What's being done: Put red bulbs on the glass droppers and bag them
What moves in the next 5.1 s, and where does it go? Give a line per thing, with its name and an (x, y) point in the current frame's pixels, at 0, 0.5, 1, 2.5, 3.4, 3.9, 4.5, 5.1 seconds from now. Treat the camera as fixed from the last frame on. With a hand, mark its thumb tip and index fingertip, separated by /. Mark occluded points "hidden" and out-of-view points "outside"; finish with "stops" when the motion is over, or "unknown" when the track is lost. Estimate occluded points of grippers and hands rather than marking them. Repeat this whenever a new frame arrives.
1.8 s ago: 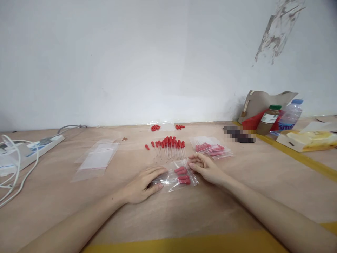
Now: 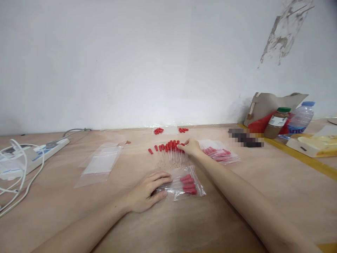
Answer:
clear zip bag: (181, 183) (181, 185) (181, 186) (183, 185) (180, 188) (180, 185) (183, 188) (205, 149)
glass dropper with red bulb: (184, 150) (184, 150) hidden (189, 173) (182, 177) (178, 176) (179, 176) hidden

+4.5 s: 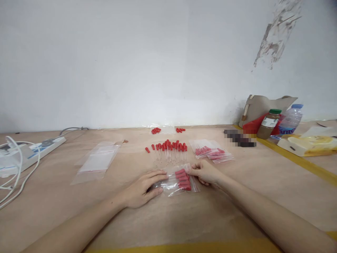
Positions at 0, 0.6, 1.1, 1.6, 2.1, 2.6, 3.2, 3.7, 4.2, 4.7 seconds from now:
clear zip bag: (176, 181) (197, 146) (198, 149) (200, 145) stops
clear zip bag: (98, 160) (98, 160) (98, 160) (102, 155) (123, 147) (166, 182) (173, 180) (171, 182) (176, 177) (175, 178)
glass dropper with red bulb: hidden hidden hidden (186, 151) (191, 144) (198, 163) (184, 175) (180, 178) (178, 180) (177, 181)
left hand: (162, 189)/(170, 178) (159, 180)/(164, 169) (127, 155)/(121, 150) (109, 161)/(109, 163) (129, 157)/(132, 155) (160, 189)/(167, 174) (168, 192)/(174, 174) (168, 190)/(175, 175) (161, 191)/(168, 181) (160, 189)/(168, 179)
right hand: (185, 169)/(194, 175) (210, 140)/(211, 142) (206, 149)/(211, 147) (184, 144)/(185, 148) (193, 135)/(193, 138) (208, 151)/(209, 156) (195, 166)/(197, 166) (189, 178)/(189, 174) (196, 164)/(194, 166) (177, 142)/(180, 146)

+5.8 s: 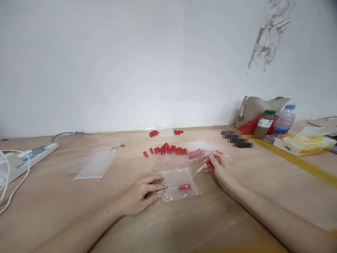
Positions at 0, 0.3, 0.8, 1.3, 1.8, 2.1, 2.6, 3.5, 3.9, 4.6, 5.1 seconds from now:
glass dropper with red bulb: (202, 167) (189, 173) (177, 181) (177, 180) (176, 180) (176, 180) (176, 179) (177, 182) (177, 180) hidden hidden
glass dropper with red bulb: hidden hidden hidden hidden (186, 156) (186, 156) (203, 161) (183, 174) (177, 175) (177, 180) (176, 181)
right hand: (209, 155)/(211, 157) (200, 165)/(202, 165) (191, 174)/(188, 176) (191, 171)/(191, 172) (188, 152)/(188, 151) (186, 154)/(185, 151) (206, 151)/(210, 149) (191, 171)/(192, 171) (189, 174)/(187, 175) (189, 177)/(190, 182) (187, 150)/(188, 151)

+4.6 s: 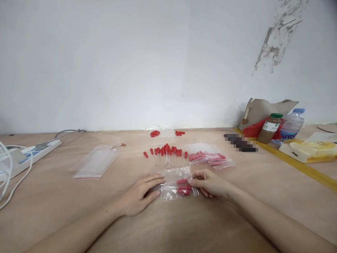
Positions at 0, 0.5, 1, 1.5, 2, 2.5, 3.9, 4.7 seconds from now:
glass dropper with red bulb: (185, 160) (185, 160) (184, 159) (201, 158) (190, 172) (175, 179) (171, 177) (172, 176)
right hand: (188, 181)/(189, 185) (188, 152)/(189, 153) (183, 155)/(185, 152) (203, 144)/(204, 143) (202, 163)/(205, 163) (194, 176)/(186, 169) unknown

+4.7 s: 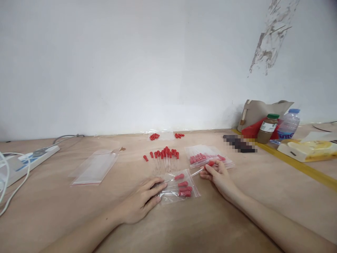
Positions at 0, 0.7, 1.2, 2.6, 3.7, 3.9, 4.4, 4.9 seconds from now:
clear zip bag: (177, 186) (176, 185) (174, 187) (192, 176) (195, 157) stops
clear zip bag: (95, 169) (95, 169) (95, 169) (95, 169) (98, 162) (100, 161) (171, 202) (168, 205)
glass dropper with red bulb: (203, 169) (174, 179) (173, 179) hidden hidden hidden hidden hidden
left hand: (159, 198)/(169, 184) (159, 197)/(167, 181) (159, 199)/(169, 187) (157, 193)/(163, 176) (107, 164)/(107, 166) (110, 162)/(110, 161) (153, 205)/(171, 209) (149, 195)/(166, 191)
right hand: (204, 164)/(210, 162) (194, 178)/(188, 174) (190, 178)/(192, 180) (203, 163)/(206, 166) (205, 162)/(206, 161) (205, 163)/(205, 162) (200, 172)/(198, 171) (193, 181)/(188, 180)

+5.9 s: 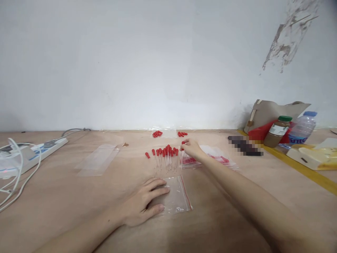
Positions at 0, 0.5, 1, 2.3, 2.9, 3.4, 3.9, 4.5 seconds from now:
clear zip bag: (170, 195) (167, 197) (169, 195) (171, 192) stops
glass dropper with red bulb: (182, 153) (198, 175) (196, 174) (184, 188) (174, 191) stops
glass dropper with red bulb: hidden hidden hidden hidden hidden hidden (178, 155) (205, 167)
left hand: (162, 207)/(172, 191) (162, 207)/(171, 191) (162, 206)/(171, 189) (159, 205)/(166, 187) (161, 204)/(168, 187) (159, 198)/(169, 187) (159, 199)/(167, 186) (157, 195)/(167, 189)
right hand: (183, 147)/(183, 144) (204, 165)/(209, 164) (200, 167)/(205, 166) (192, 193)/(196, 186) (188, 189)/(183, 192) (194, 172)/(193, 170) (174, 151)/(177, 154) (212, 152)/(212, 151)

